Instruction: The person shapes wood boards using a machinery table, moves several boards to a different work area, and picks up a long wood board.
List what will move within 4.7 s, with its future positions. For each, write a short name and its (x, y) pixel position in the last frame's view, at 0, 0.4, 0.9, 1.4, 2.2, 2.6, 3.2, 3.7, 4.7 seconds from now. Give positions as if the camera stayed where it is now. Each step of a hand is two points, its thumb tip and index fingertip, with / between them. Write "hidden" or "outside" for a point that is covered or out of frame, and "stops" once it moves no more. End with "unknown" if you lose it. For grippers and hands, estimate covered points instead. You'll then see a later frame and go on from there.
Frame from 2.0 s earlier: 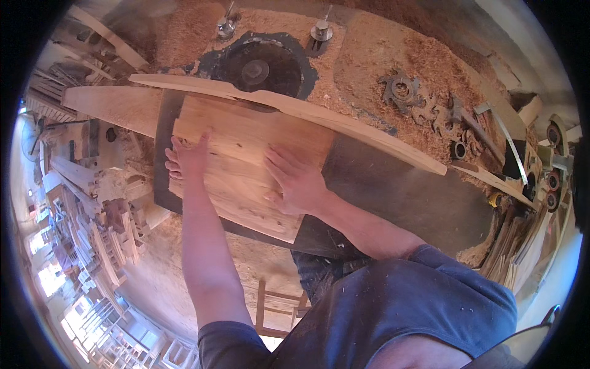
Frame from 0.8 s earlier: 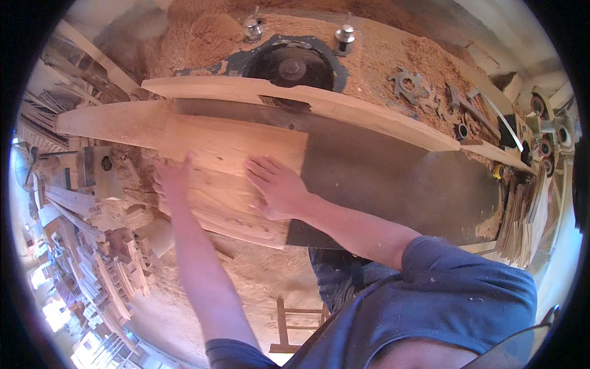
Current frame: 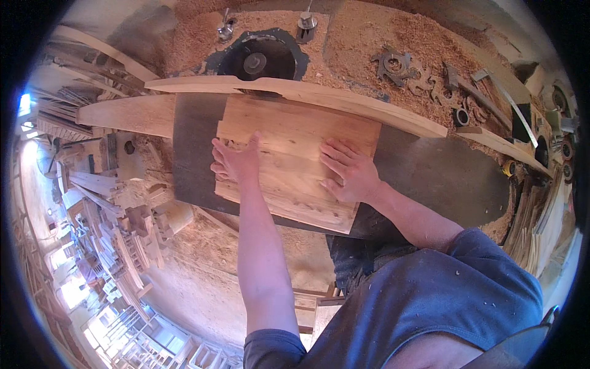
short knotty wooden panel: (295, 161) (247, 150) (195, 139) (252, 218) (498, 277) (558, 261) (559, 236) (564, 256) hidden
left hand: (258, 138)/(213, 142) (215, 131)/(177, 137) (175, 127)/(152, 129) (201, 222)/(180, 221) (403, 228)/(385, 212) (540, 215)/(529, 191) (469, 228)/(467, 214) (461, 262)/(454, 261) (417, 306)/(423, 303)
right hand: (328, 182)/(325, 157) (276, 172)/(272, 146) (215, 158)/(211, 134) (281, 229)/(267, 212) (504, 225)/(514, 204) (549, 232)/(550, 225) (553, 238)/(557, 235) (469, 251)/(461, 239) (410, 241)/(392, 242)

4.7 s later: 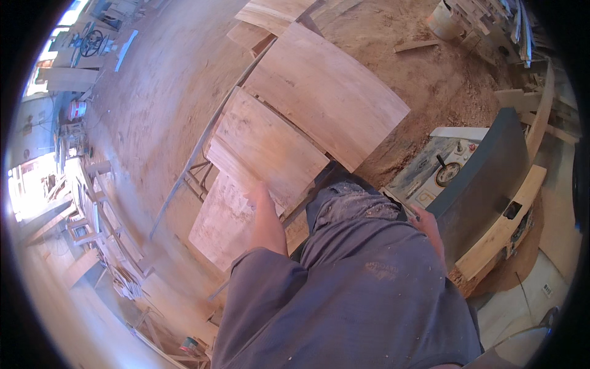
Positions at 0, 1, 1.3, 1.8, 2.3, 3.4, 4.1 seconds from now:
long wide wooden board: (324, 94) (324, 94) (324, 94) (323, 89) (309, 102) (408, 63) (459, 194)
left hand: (263, 183)/(254, 189) (254, 181)/(254, 182) (259, 181)/(252, 187) (258, 180)/(249, 186) (267, 124)/(275, 122) (357, 103)/(366, 54) (461, 184)/(461, 172)
right hand: (409, 219)/(412, 204) (405, 207)/(405, 195) (396, 173)/(398, 162) (390, 118)/(393, 118) (380, 157)/(383, 142) (411, 210)/(427, 200) (412, 264)/(432, 258)

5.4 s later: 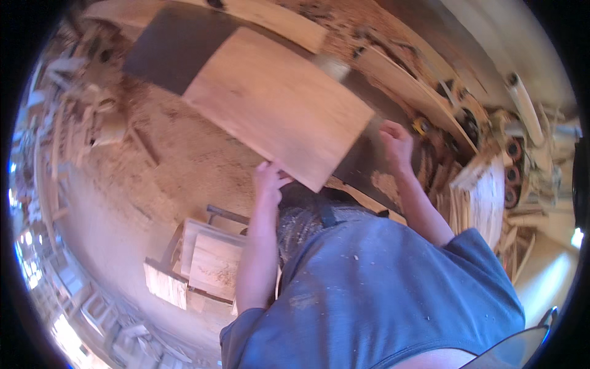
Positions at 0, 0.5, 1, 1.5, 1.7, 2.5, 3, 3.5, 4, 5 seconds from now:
long wide wooden board: (277, 103) (281, 96) (282, 88) (275, 88) (269, 84) (259, 79) (250, 75) (240, 67) (227, 60) (202, 53)
left hand: (274, 156)/(279, 158) (273, 151)/(277, 156) (252, 115)/(226, 119) (234, 55)/(197, 60) (230, 53)/(195, 56) (221, 43)/(186, 53) (212, 42)/(179, 51) unknown
right hand: (381, 133)/(381, 124) (347, 159)/(344, 150) (337, 144)/(335, 133) (320, 135)/(324, 113) (313, 132)/(317, 110) (307, 119)/(311, 97) (295, 111)/(298, 90) (281, 102)/(286, 81) (264, 93)/(270, 72) (224, 73)/(232, 52)

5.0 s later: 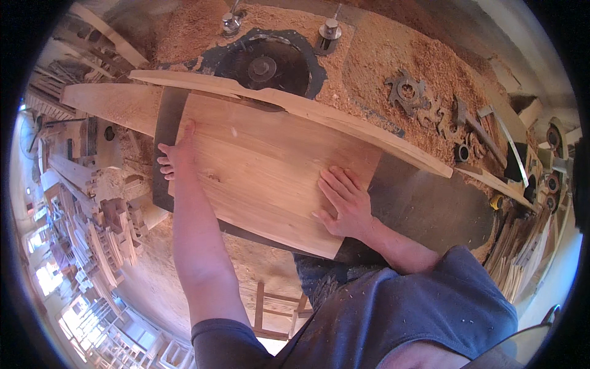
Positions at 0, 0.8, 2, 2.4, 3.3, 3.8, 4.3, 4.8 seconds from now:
long wide wooden board: (269, 173) (229, 161) (181, 170) (228, 235) (343, 231) (356, 213) (364, 201) (361, 199)
left hand: (190, 123)/(156, 148) (160, 116)/(140, 127) (131, 172)/(126, 179) (209, 286)/(213, 281) (371, 281)/(376, 274) (359, 245)/(328, 251) (338, 215)/(295, 235) (288, 164)/(241, 177)
right hand: (322, 212)/(324, 183) (266, 198)/(267, 165) (198, 195)/(190, 167) (239, 232)/(224, 213) (393, 251)/(392, 234) (407, 234)/(407, 213) (413, 230)/(414, 213) (407, 234)/(410, 214)

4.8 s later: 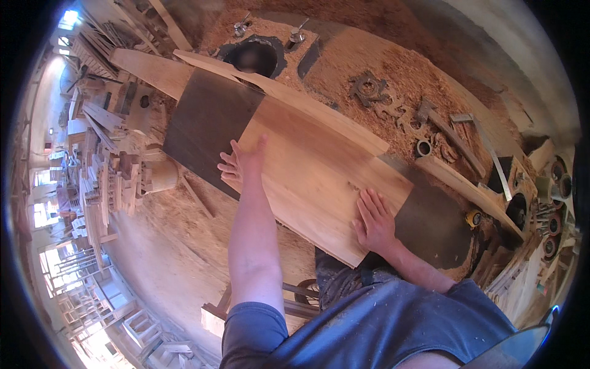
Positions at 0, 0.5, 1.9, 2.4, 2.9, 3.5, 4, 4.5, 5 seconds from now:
long wide wooden board: (318, 177) (305, 172) (265, 149) (240, 139) (220, 123) (200, 116) (203, 182) (216, 205) (288, 228)
left hand: (266, 138)/(230, 142) (257, 132)/(225, 135) (217, 100)/(190, 112) (198, 92)/(174, 104) (181, 84)/(168, 97) (165, 96)/(155, 99) (156, 172)/(159, 172) (140, 194)/(147, 190) (156, 188)/(175, 169)
right hand: (358, 222)/(362, 200) (345, 217)/(350, 193) (293, 188)/(299, 161) (257, 170)/(263, 141) (227, 152)/(232, 123) (202, 135)/(205, 113) (230, 189)/(234, 166) (280, 208)/(289, 191) (402, 252)/(414, 236)

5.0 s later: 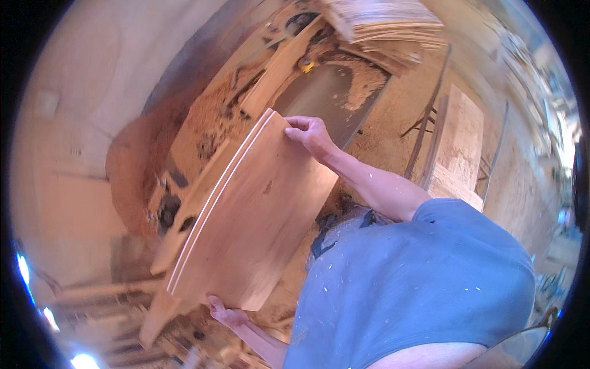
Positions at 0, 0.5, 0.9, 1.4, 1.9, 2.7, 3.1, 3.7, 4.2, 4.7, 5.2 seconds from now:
long wide wooden board: (254, 212) (260, 164) (288, 145) (289, 145) (271, 180) (260, 217) (268, 214) (272, 202) (258, 198) (254, 205) (249, 212)
left hand: (210, 298)/(211, 286) (241, 241)/(239, 235) (276, 240)/(267, 222) (283, 239)/(274, 225) (238, 268)/(231, 260) (231, 271)/(227, 269) (262, 280)/(258, 293) (264, 244)/(271, 270) (264, 220)/(263, 255) (255, 229)/(254, 260) (261, 223)/(258, 256)
right hand: (286, 131)/(279, 122) (314, 107)/(320, 94) (324, 125)/(326, 115) (325, 126)/(326, 117) (327, 102)/(323, 95) (295, 157)/(298, 150) (300, 178)/(284, 171) (310, 161)/(291, 156) (295, 162)/(274, 161) (280, 174)/(263, 170) (273, 183)/(256, 179)

